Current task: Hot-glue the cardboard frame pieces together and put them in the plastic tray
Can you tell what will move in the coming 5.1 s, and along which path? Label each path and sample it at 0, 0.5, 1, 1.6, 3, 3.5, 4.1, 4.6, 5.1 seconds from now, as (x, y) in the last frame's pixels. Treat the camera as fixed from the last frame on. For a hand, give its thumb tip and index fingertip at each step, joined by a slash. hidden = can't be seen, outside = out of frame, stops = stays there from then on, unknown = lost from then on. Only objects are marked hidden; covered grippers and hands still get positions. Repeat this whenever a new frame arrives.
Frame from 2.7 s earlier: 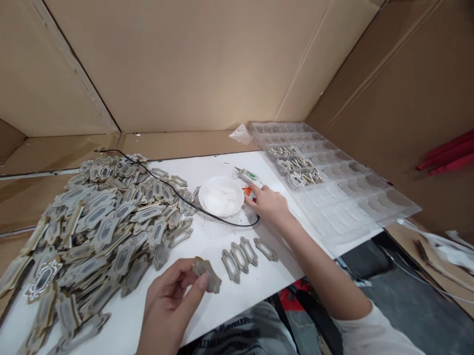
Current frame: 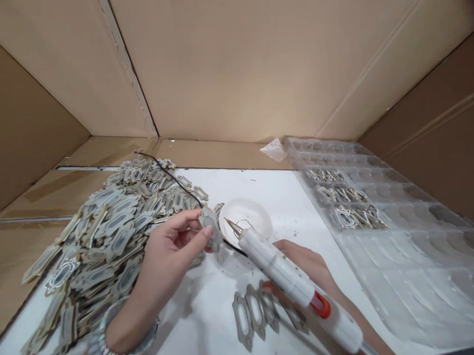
white hot glue gun: (285, 276) (281, 281) (281, 280) (285, 278) (277, 283) (274, 282) (275, 281) (276, 258) (281, 240)
grey ornate frame piece: (211, 230) (218, 238) (218, 238) (218, 239) (206, 225) (209, 227) (207, 227) (204, 222) (111, 204)
left hand: (212, 228)/(205, 218) (222, 236)/(221, 227) (221, 236)/(222, 229) (220, 238)/(222, 228) (209, 225)/(203, 220) (211, 229)/(208, 221) (210, 227)/(205, 219) (207, 223)/(202, 215) (116, 196)/(112, 200)
right hand: (266, 275)/(263, 273) (264, 279)/(256, 279) (269, 271)/(267, 284) (267, 270)/(271, 283) (267, 278)/(266, 291) (264, 276)/(272, 296) (265, 278)/(287, 300) (278, 260)/(270, 266) (278, 249)/(288, 261)

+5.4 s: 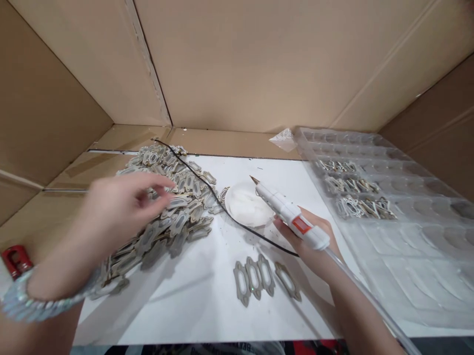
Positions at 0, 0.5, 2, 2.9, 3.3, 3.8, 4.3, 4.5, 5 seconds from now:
white hot glue gun: (289, 213) (298, 208) (274, 246) (273, 246) (272, 245) (273, 243) (298, 215) (285, 217) (289, 219)
grey ornate frame piece: (241, 282) (242, 285) (213, 204) (212, 204) (212, 203) (210, 204) (232, 226) (247, 242) (254, 251)
left hand: (175, 193)/(174, 192) (234, 284)/(243, 274) (207, 221)/(211, 218) (208, 218)/(213, 219) (208, 218)/(211, 219) (207, 217)/(211, 217) (228, 233)/(227, 231) (241, 253)/(233, 247) (239, 228)/(247, 246)
right hand: (276, 218)/(284, 229) (279, 214)/(288, 227) (268, 242)/(272, 257) (265, 243)/(274, 260) (266, 242)/(273, 259) (268, 242)/(276, 257) (265, 233)/(268, 227) (258, 256)/(255, 232) (269, 259)/(260, 237)

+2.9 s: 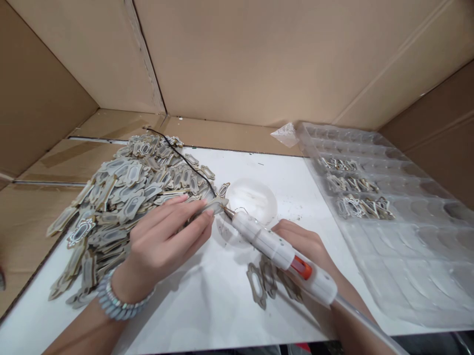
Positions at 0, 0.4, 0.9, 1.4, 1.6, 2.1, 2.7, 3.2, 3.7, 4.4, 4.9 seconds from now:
white hot glue gun: (277, 250) (277, 249) (277, 247) (305, 218) (292, 219) (298, 223) (296, 225) (300, 238) (279, 251) stops
grey ornate frame piece: (212, 204) (211, 203) (209, 204) (234, 229) (251, 247) (260, 259) (257, 271) (193, 197) (200, 210) (199, 215) (199, 216)
left hand: (207, 220)/(213, 221) (207, 219)/(211, 221) (206, 218)/(211, 219) (230, 237)/(229, 236) (243, 258)/(235, 253) (242, 232)/(251, 251) (252, 263)/(267, 250) (196, 204)/(193, 178) (207, 220)/(201, 194) (210, 226)/(205, 204) (211, 226)/(206, 203)
right hand: (269, 247)/(279, 265) (270, 246)/(278, 264) (272, 245)/(280, 262) (269, 236)/(271, 229) (263, 263)/(258, 234) (277, 269)/(265, 242) (277, 261)/(264, 246) (266, 261)/(263, 252) (254, 270)/(259, 266) (253, 267)/(258, 264) (253, 264)/(260, 265)

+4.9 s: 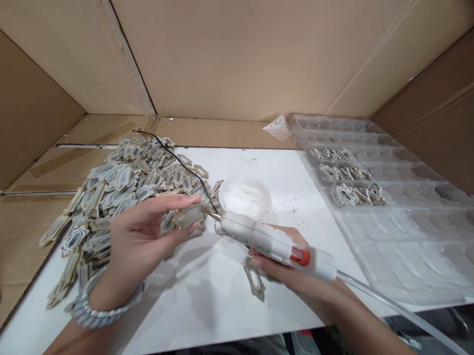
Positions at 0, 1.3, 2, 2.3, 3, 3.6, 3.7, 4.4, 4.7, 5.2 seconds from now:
white hot glue gun: (270, 242) (269, 237) (286, 215) (295, 214) (306, 209) (292, 223) (290, 225) (266, 241) (262, 241) (261, 241)
grey ornate frame piece: (187, 215) (186, 212) (178, 211) (179, 213) hidden hidden hidden hidden hidden hidden
grey ornate frame piece: (255, 280) (255, 280) (255, 280) (255, 280) (255, 278) (202, 205) (200, 204) (197, 207) stops
left hand: (201, 224)/(192, 202) (196, 223)/(189, 204) (182, 218)/(181, 204) (183, 217)/(179, 197) (245, 283)/(250, 269) (194, 216)/(201, 215) (195, 219)/(202, 218) (193, 221)/(194, 222) stops
right hand: (246, 259)/(255, 259) (249, 252)/(262, 260) (264, 228)/(271, 238) (269, 227)/(277, 237) (276, 221)/(282, 230) unknown

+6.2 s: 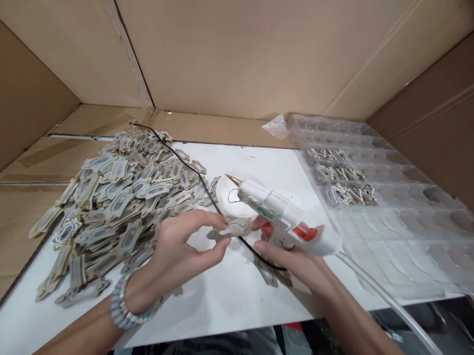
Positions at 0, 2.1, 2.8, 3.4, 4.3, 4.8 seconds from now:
white hot glue gun: (281, 215) hidden (267, 243) (267, 245) (265, 244) (277, 213)
grey ornate frame piece: (230, 229) (188, 198) (186, 202) (183, 206) (181, 206) (169, 193)
left hand: (223, 234)/(223, 232) (189, 203)/(184, 184) (190, 213)/(183, 187) (190, 219)/(184, 190) (191, 218)/(183, 191) (177, 197)/(164, 180)

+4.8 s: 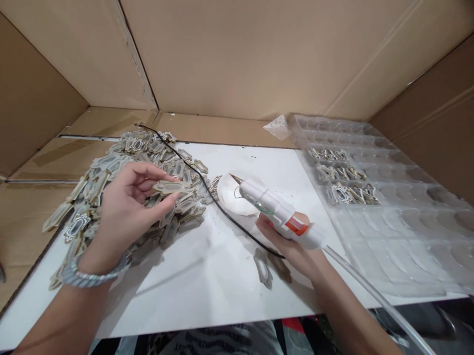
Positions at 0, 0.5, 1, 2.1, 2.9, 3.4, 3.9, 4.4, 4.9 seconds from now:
white hot glue gun: (276, 210) (284, 209) (300, 203) (260, 234) (257, 233) (259, 230) (287, 211) (286, 210) (288, 221)
grey ornate frame piece: (263, 268) (263, 268) (268, 274) (203, 188) (203, 192) (204, 191) (235, 210) (248, 227) (250, 246)
left hand: (180, 193)/(168, 177) (178, 194)/(177, 171) (259, 265)/(267, 265) (192, 197)/(198, 195) (196, 200)/(201, 201) (193, 200)/(201, 200) (219, 217)/(226, 218) (237, 239)/(233, 221) (241, 229)/(254, 245)
right hand: (258, 219)/(273, 233) (264, 218)/(273, 229) (273, 212)/(284, 223) (256, 235)/(261, 248) (258, 233)/(260, 246) (259, 234)/(264, 247) (254, 227)/(255, 220) (251, 239)/(246, 222) (252, 255)/(255, 248)

